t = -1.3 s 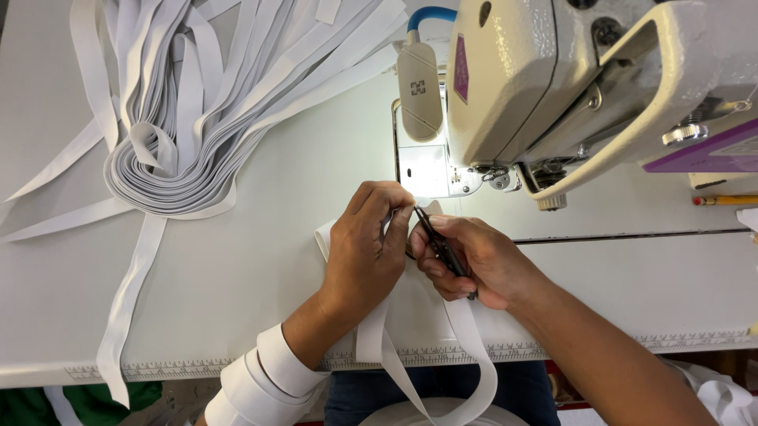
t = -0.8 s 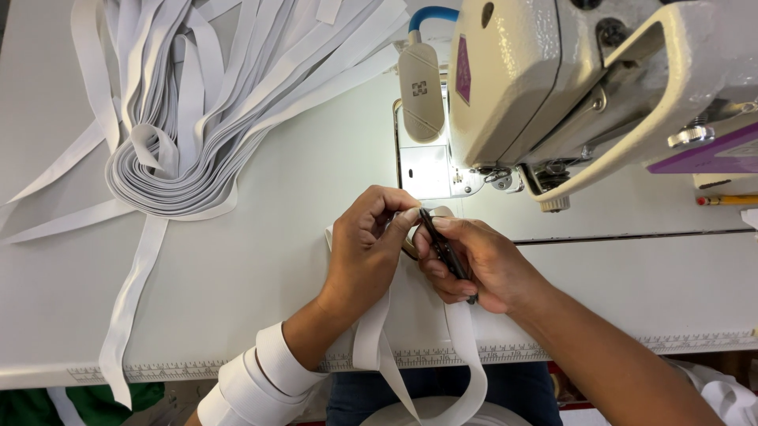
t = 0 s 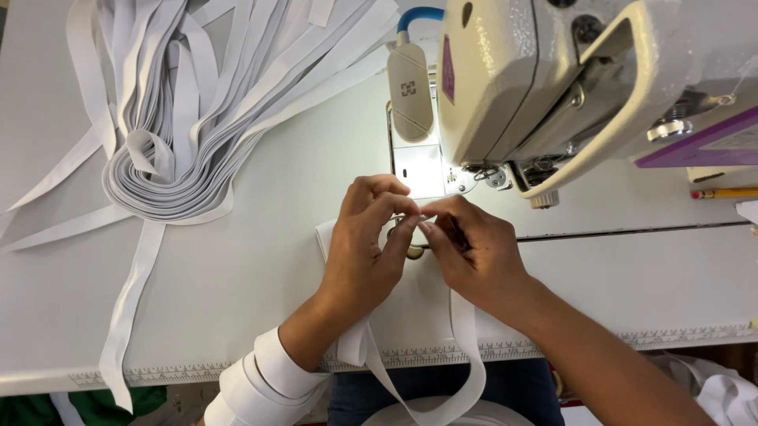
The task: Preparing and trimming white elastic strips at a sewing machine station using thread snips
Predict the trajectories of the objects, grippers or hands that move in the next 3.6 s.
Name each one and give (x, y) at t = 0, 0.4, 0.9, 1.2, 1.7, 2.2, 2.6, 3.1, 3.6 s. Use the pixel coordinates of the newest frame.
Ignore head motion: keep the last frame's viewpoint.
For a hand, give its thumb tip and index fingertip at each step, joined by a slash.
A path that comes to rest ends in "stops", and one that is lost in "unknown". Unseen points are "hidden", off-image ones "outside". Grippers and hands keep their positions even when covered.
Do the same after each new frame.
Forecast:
black thread snips: (455, 234) (476, 248) (502, 307) (502, 311) (484, 309) (463, 303) (474, 295) (473, 291) (461, 299)
white elastic strip loop: (463, 319) (465, 330) (473, 363) (474, 370) (424, 353) (441, 349) (433, 349) (426, 350) (424, 344)
left hand: (412, 212)/(415, 216) (414, 226)/(416, 231) (432, 271)/(436, 246) (440, 276)/(432, 256) (434, 293)/(418, 290) (437, 276)/(439, 271) (433, 275)/(430, 265) (424, 298)/(445, 304) (415, 296)/(429, 279)
right hand: (428, 223)/(418, 213) (443, 226)/(438, 233) (451, 270)/(447, 270) (459, 275)/(451, 275) (450, 278)/(443, 283) (443, 268)/(436, 273) (450, 272)/(435, 278) (446, 279)/(439, 293) (460, 297)/(466, 334)

